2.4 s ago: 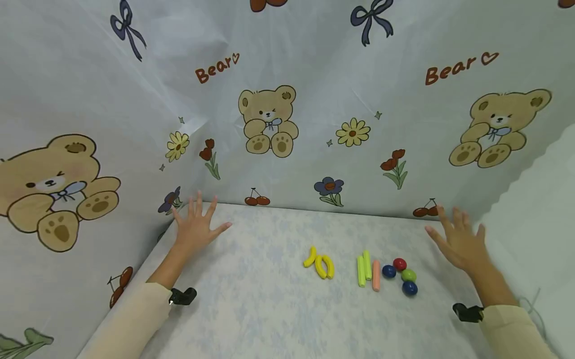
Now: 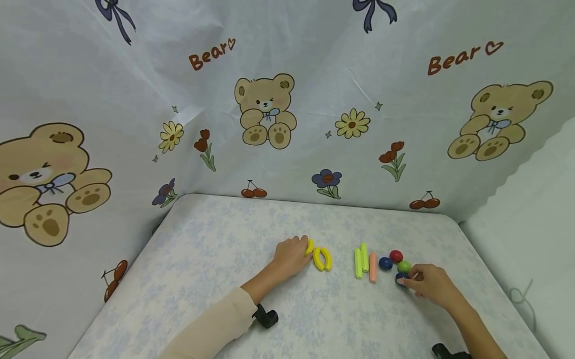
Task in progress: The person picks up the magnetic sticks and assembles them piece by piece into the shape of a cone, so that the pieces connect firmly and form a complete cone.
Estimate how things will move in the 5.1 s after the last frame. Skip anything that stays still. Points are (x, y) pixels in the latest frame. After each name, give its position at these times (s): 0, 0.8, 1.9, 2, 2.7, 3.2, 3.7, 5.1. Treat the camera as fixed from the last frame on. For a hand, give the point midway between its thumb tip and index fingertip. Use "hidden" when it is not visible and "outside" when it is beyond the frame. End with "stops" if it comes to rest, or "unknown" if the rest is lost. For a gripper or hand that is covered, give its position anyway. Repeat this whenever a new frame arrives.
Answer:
curved yellow magnetic stick: (310, 249) (302, 251) (294, 262) (294, 266) (298, 273) (295, 287) (291, 298) (293, 303)
blue magnetic ball: (402, 279) (400, 278) (343, 268) (335, 268) (318, 270) (315, 279) (308, 286) (310, 288)
left hand: (311, 253) (303, 257) (296, 269) (296, 272) (299, 280) (303, 285) (303, 290) (304, 296)
right hand: (408, 282) (405, 282) (347, 272) (339, 271) (322, 274) (318, 282) (313, 289) (331, 254)

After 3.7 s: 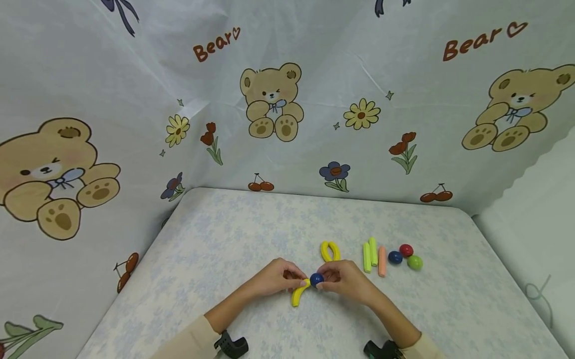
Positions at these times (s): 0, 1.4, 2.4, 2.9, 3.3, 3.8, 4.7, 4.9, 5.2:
curved yellow magnetic stick: (337, 250) (336, 251) (341, 251) (341, 255) (338, 271) (334, 280) (328, 278) stops
right hand: (320, 283) (339, 249) (343, 250) (344, 255) (339, 270) (334, 280) (330, 282) stops

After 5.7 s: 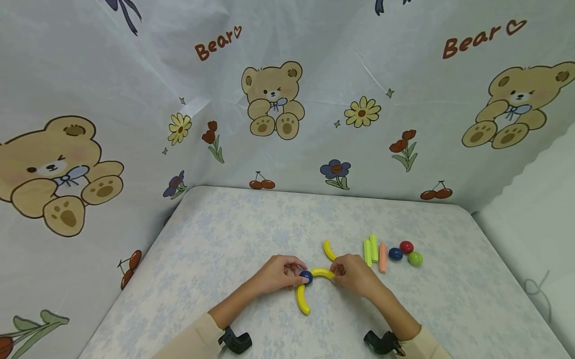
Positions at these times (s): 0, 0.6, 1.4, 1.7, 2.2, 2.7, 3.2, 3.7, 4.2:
right hand: (335, 280) (334, 274) (367, 262) (393, 261) (422, 259) (421, 262) stops

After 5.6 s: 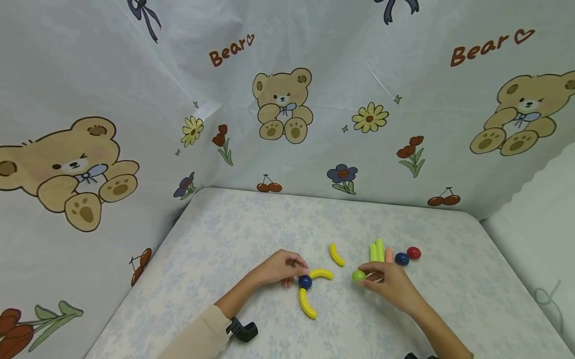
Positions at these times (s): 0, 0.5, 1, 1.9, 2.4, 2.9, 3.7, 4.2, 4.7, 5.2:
curved yellow magnetic stick: (305, 304) (305, 304) (306, 305) (312, 315) (319, 322) stops
curved yellow magnetic stick: (321, 273) (322, 272) (321, 271) (315, 274) (310, 282) (305, 286) stops
blue magnetic ball: (305, 282) (305, 282) (305, 283) (305, 292) (305, 302) stops
green magnetic ball: (358, 276) (349, 276) (343, 277) (333, 277) (328, 276) (322, 275) stops
left hand: (312, 274) (325, 275) (324, 276) (319, 280) (319, 281) (316, 281) stops
right hand: (363, 277) (354, 277) (346, 277) (338, 277) (334, 278) (332, 272) (339, 259) (338, 264) (338, 263) (341, 268)

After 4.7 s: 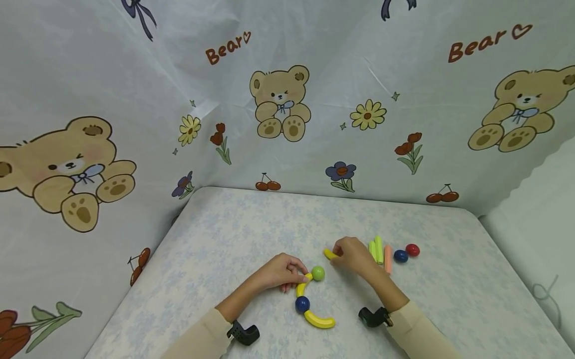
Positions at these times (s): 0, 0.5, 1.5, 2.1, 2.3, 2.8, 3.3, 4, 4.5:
curved yellow magnetic stick: (302, 284) (302, 284) (301, 283) (301, 282) (301, 282) (300, 282) (302, 281) (295, 291) (293, 296)
curved yellow magnetic stick: (332, 257) (338, 263) (339, 269) (338, 273) (337, 274) (337, 275) (337, 275) (325, 269) (317, 270)
green magnetic ball: (318, 273) (318, 273) (317, 272) (318, 272) (317, 271) (317, 271) (318, 271) (307, 274) (301, 278)
left hand: (313, 280) (312, 280) (312, 278) (312, 278) (312, 278) (312, 277) (322, 265) (314, 271) (308, 274)
right hand: (337, 261) (340, 266) (338, 273) (336, 276) (336, 276) (337, 276) (344, 282) (332, 273) (340, 267)

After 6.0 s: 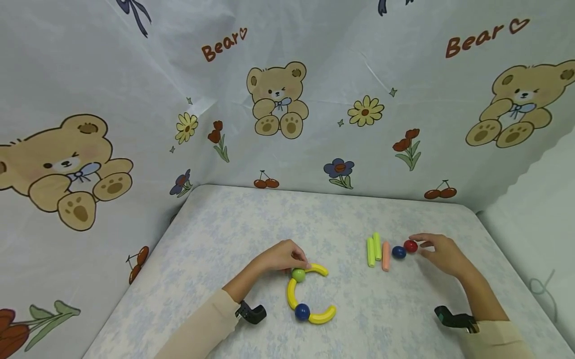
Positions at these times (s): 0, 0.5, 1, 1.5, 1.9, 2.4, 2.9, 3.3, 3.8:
curved yellow magnetic stick: (324, 318) (326, 313) (327, 306) stops
red magnetic ball: (411, 246) (410, 245) (414, 246) (410, 244) (382, 252) (349, 264) (331, 267) (327, 266) (326, 267)
right hand: (419, 247) (413, 248) (418, 250) (414, 248) (386, 255) (352, 267) (335, 270) (330, 269) (340, 272)

